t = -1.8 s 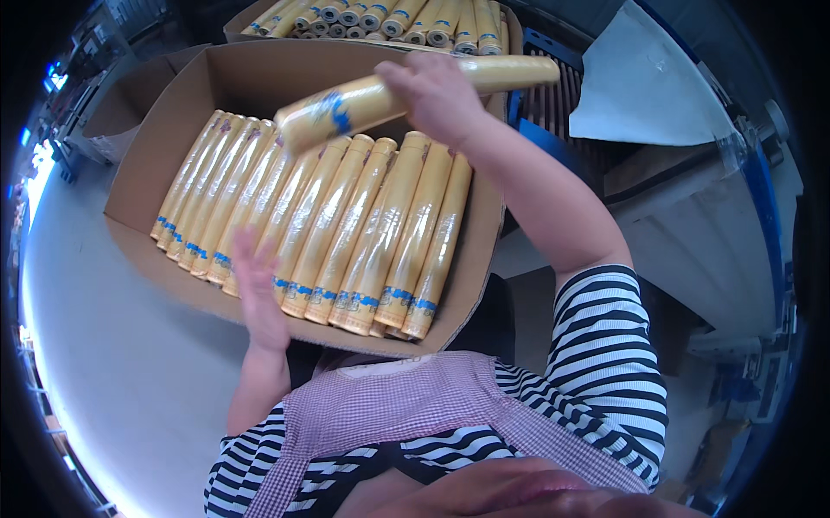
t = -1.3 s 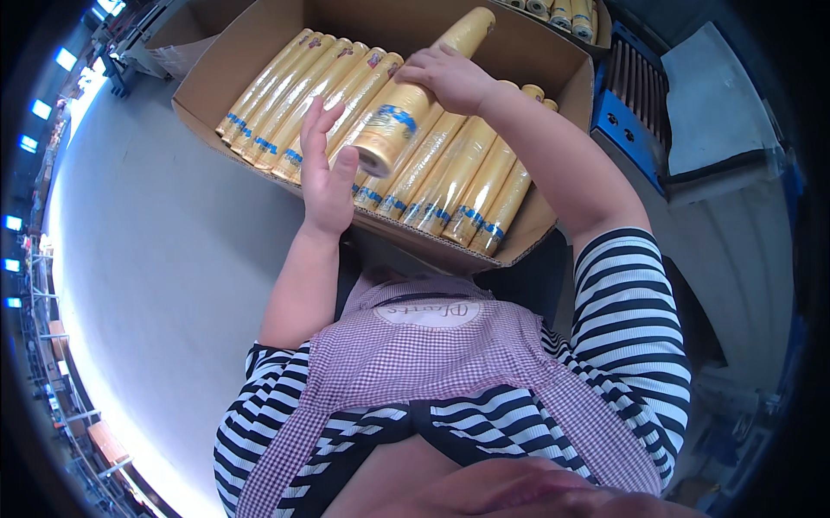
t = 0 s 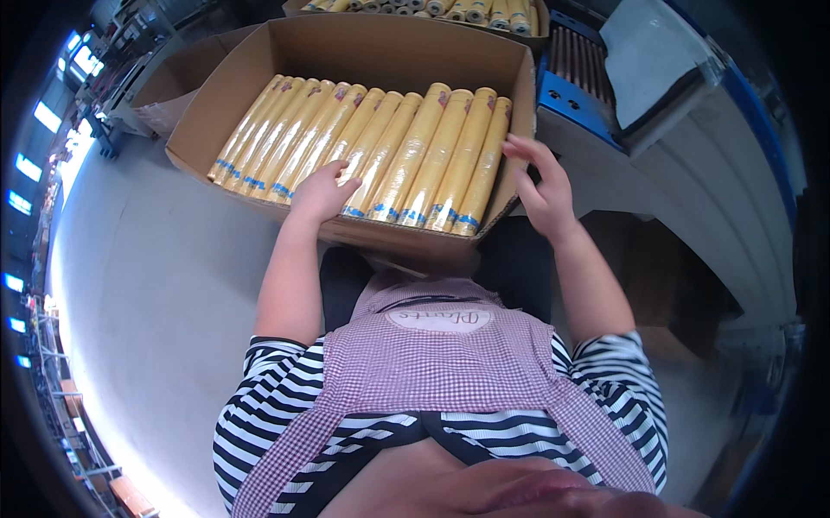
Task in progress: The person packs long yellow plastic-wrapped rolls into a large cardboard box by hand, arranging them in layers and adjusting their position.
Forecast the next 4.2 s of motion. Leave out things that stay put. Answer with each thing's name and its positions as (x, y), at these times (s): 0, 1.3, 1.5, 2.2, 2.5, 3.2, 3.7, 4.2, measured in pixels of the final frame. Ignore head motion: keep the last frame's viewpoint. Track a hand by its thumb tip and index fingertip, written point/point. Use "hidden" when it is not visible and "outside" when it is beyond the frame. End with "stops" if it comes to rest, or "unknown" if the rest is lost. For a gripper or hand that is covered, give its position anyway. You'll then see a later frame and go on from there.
left hand: (357, 180)/(342, 166) (464, 237)/(470, 213) (464, 238)/(469, 216) (465, 239)/(472, 216) (466, 240)/(470, 216) (464, 238)/(471, 214) (478, 249)/(472, 216) (483, 249)/(477, 213)
right hand: (517, 173)/(510, 139) (498, 272)/(507, 256) (499, 270)/(507, 255) unknown

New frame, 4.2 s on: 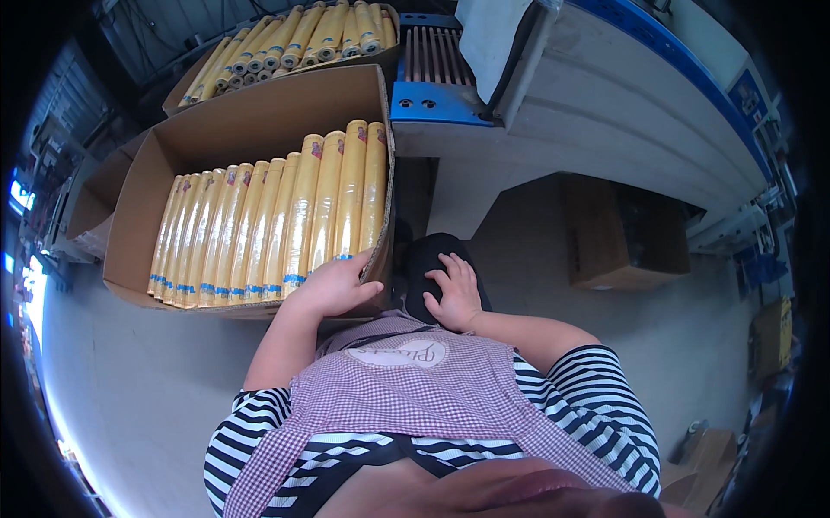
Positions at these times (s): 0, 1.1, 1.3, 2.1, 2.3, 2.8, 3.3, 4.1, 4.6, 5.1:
left hand: (378, 285)/(365, 252) (357, 278)/(361, 251) (358, 277)/(362, 250) (359, 278)/(360, 251) (358, 279)/(361, 251) (358, 279)/(362, 250) (360, 279)/(362, 251) (367, 284)/(366, 250) stops

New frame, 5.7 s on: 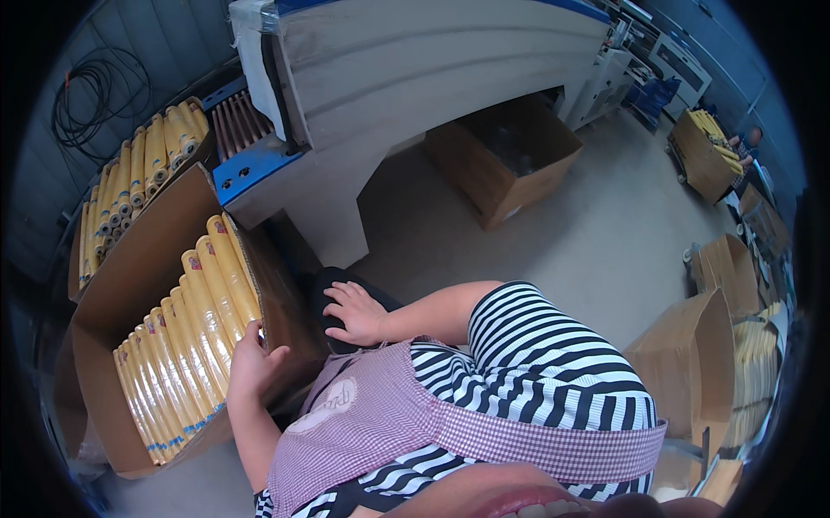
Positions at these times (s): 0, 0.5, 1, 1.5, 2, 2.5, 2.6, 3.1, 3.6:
left hand: (284, 350)/(261, 322) (280, 353)/(259, 330) (291, 355)/(265, 339) (294, 355)/(267, 337) (301, 344)/(275, 339) (301, 330)/(283, 335) (294, 334)/(279, 340) (225, 373)/(220, 380) (205, 375)/(206, 377)

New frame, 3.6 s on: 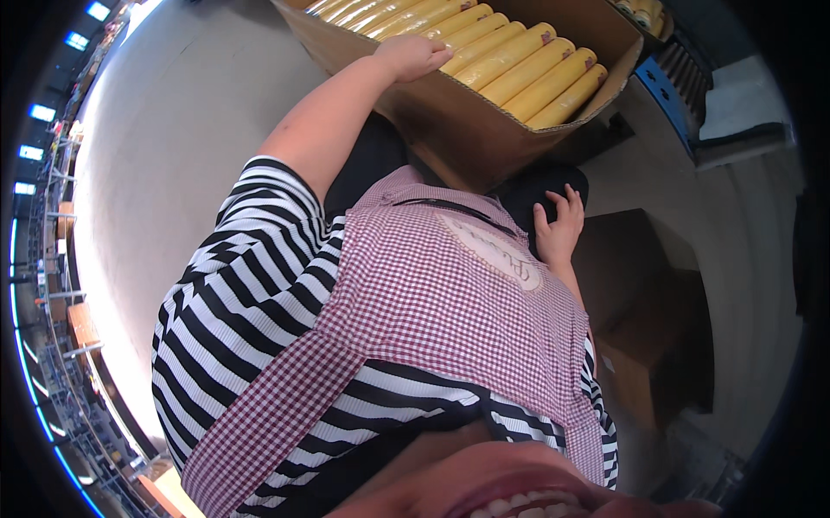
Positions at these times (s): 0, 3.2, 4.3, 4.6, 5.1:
left hand: (452, 55)/(441, 57) outside (526, 131)/(528, 122) (530, 134)/(531, 121) (533, 135)/(533, 123)
right hand: (539, 207)/(550, 194) (644, 245)/(659, 230) unknown

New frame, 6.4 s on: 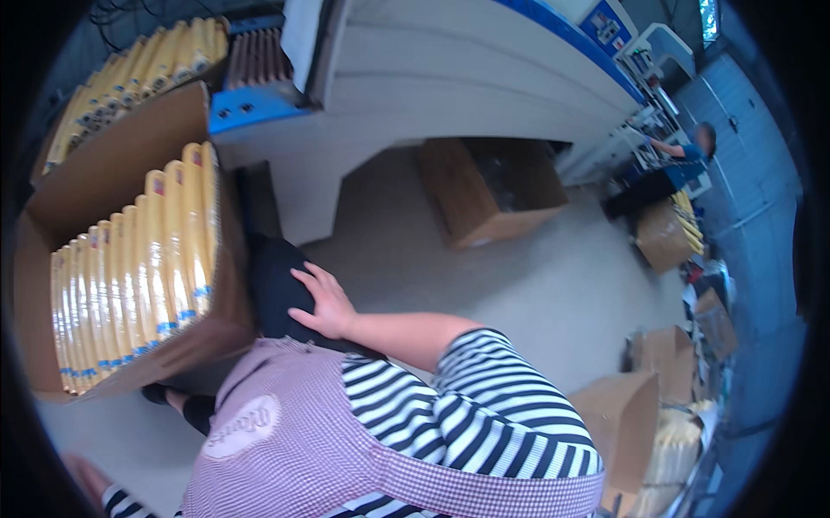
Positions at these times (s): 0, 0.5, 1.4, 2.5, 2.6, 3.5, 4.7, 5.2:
left hand: (156, 506)/(133, 475) (265, 462)/(247, 424) unknown
right hand: (296, 313)/(299, 271) (298, 312)/(301, 270) (301, 311)/(299, 270) (309, 294)/(309, 257) (309, 295)/(311, 258) (310, 294)/(312, 257) (310, 305)/(311, 265) (311, 305)/(310, 265)

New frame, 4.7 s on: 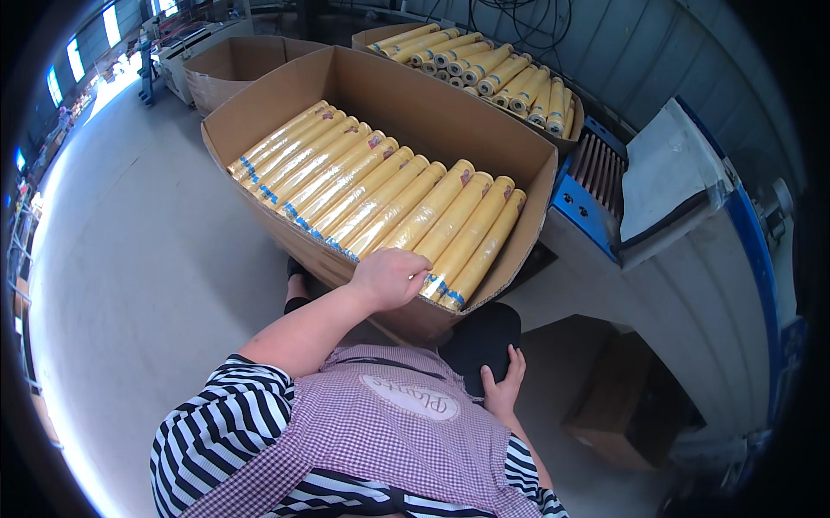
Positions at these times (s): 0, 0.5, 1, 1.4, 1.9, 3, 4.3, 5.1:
yellow plastic-wrapped roll: hidden hidden hidden (599, 166) (599, 166) (392, 213) stops
left hand: (424, 273)/(425, 270) (423, 272)/(426, 269) (423, 273)/(426, 270) (425, 274)/(428, 270) (424, 280)/(426, 276) (426, 307)/(446, 281) (422, 308)/(445, 281) (331, 211)/(325, 205)
right hand: (483, 370)/(512, 347) (484, 370)/(511, 347) (484, 369)/(512, 347) (484, 370)/(512, 348) (564, 196)/(580, 174) (389, 235)/(373, 233) (471, 177)/(487, 163) (504, 236)/(505, 228)

